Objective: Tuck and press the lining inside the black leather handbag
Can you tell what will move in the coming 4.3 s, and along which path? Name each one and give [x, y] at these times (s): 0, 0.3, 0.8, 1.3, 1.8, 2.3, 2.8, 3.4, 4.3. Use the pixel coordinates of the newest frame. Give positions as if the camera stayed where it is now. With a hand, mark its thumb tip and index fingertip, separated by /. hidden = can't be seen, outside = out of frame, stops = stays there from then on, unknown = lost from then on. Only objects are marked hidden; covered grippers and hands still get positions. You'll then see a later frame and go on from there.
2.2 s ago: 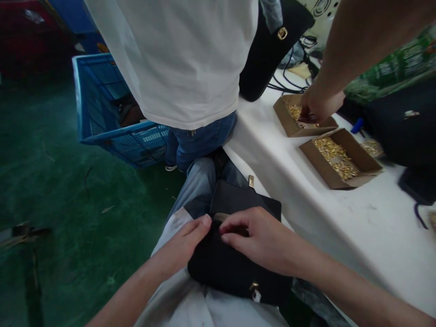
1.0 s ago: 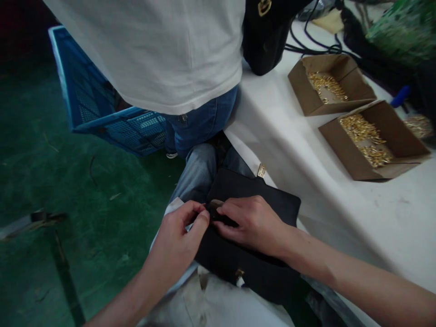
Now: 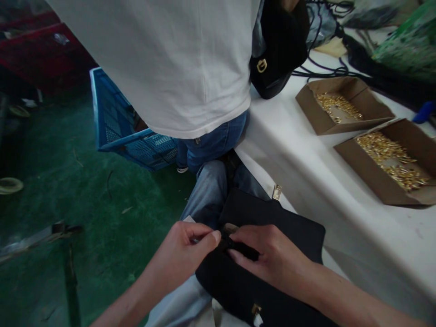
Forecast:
left hand: [219, 231]/[199, 253] [221, 231]/[211, 256] [228, 240]/[229, 251] [216, 246]/[222, 262] [214, 244]/[218, 258] [213, 245]/[218, 258] [214, 242]/[216, 256] [225, 241]/[223, 249] [222, 247]/[219, 256]
right hand: [231, 250]/[230, 252] [231, 249]/[232, 257] [233, 252]/[230, 258] [233, 257]/[239, 267] [228, 257]/[246, 273] [227, 260]/[232, 275] [226, 251]/[230, 267] [226, 247]/[244, 263] [221, 247]/[234, 266]

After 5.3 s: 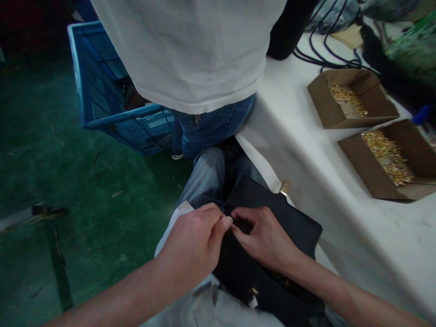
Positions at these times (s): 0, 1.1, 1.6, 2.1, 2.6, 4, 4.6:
black leather handbag with gold clasp: [266, 254] [252, 234] [259, 230] [256, 231] [230, 255] [223, 269] [223, 269]
left hand: [226, 218]/[226, 234] [270, 210]/[250, 164] [242, 194]/[249, 169] [235, 193]/[244, 167] [254, 204]/[266, 201] [259, 259]/[257, 249] [258, 277]/[257, 264]
right hand: [229, 225]/[237, 237] [258, 179]/[263, 188] [267, 193]/[258, 192] [257, 176]/[248, 177] [273, 232]/[263, 228] [282, 249]/[271, 254] [284, 265]/[273, 267]

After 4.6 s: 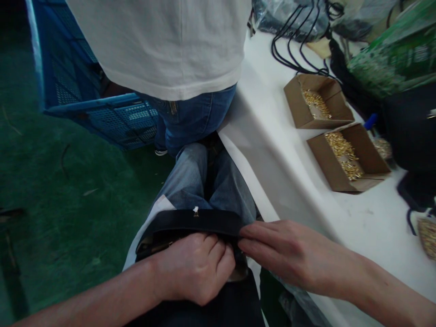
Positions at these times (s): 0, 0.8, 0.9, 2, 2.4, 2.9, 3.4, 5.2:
black leather handbag with gold clasp: [196, 262] [198, 269] [198, 272] [195, 279] [194, 276] stops
left hand: [230, 266]/[230, 255] [239, 278]/[234, 267] [239, 278]/[235, 263] [236, 288]/[236, 271] [237, 284]/[235, 270] [234, 283]/[237, 266] [237, 276]/[238, 262] [228, 286]/[238, 276]
right hand: [252, 253]/[244, 255] [251, 264]/[254, 268] [245, 270]/[250, 257] [251, 260]/[248, 273] [262, 272]/[248, 277] [255, 269]/[247, 284] [265, 264]/[250, 267] [250, 273]/[255, 290]

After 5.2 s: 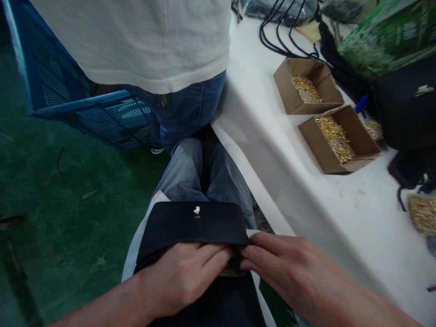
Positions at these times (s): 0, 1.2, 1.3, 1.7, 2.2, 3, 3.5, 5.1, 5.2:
black leather handbag with gold clasp: [193, 260] [195, 263] [196, 262] [197, 262] [199, 264] stops
left hand: [224, 268]/[234, 259] [216, 267]/[236, 253] [220, 265]/[236, 255] [227, 265]/[234, 260] [226, 254]/[234, 252] [237, 242]/[236, 246] [234, 247]/[228, 255] unknown
right hand: [245, 255]/[250, 271] [252, 259]/[251, 276] [253, 259]/[249, 274] [260, 265]/[248, 275] [257, 249]/[252, 263] [266, 240]/[262, 251] [259, 250]/[257, 257] [260, 247]/[257, 256] [262, 249]/[258, 260]

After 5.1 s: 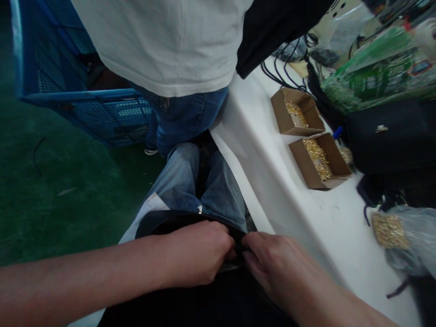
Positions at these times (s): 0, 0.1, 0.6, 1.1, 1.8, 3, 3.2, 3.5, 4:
right hand: [252, 253]/[248, 262] [253, 255]/[249, 266] [252, 260]/[242, 263] [250, 253]/[244, 259] [249, 258]/[243, 268] [249, 261]/[245, 275] [250, 261]/[245, 278] [249, 263]/[243, 277] [255, 270]/[242, 283]

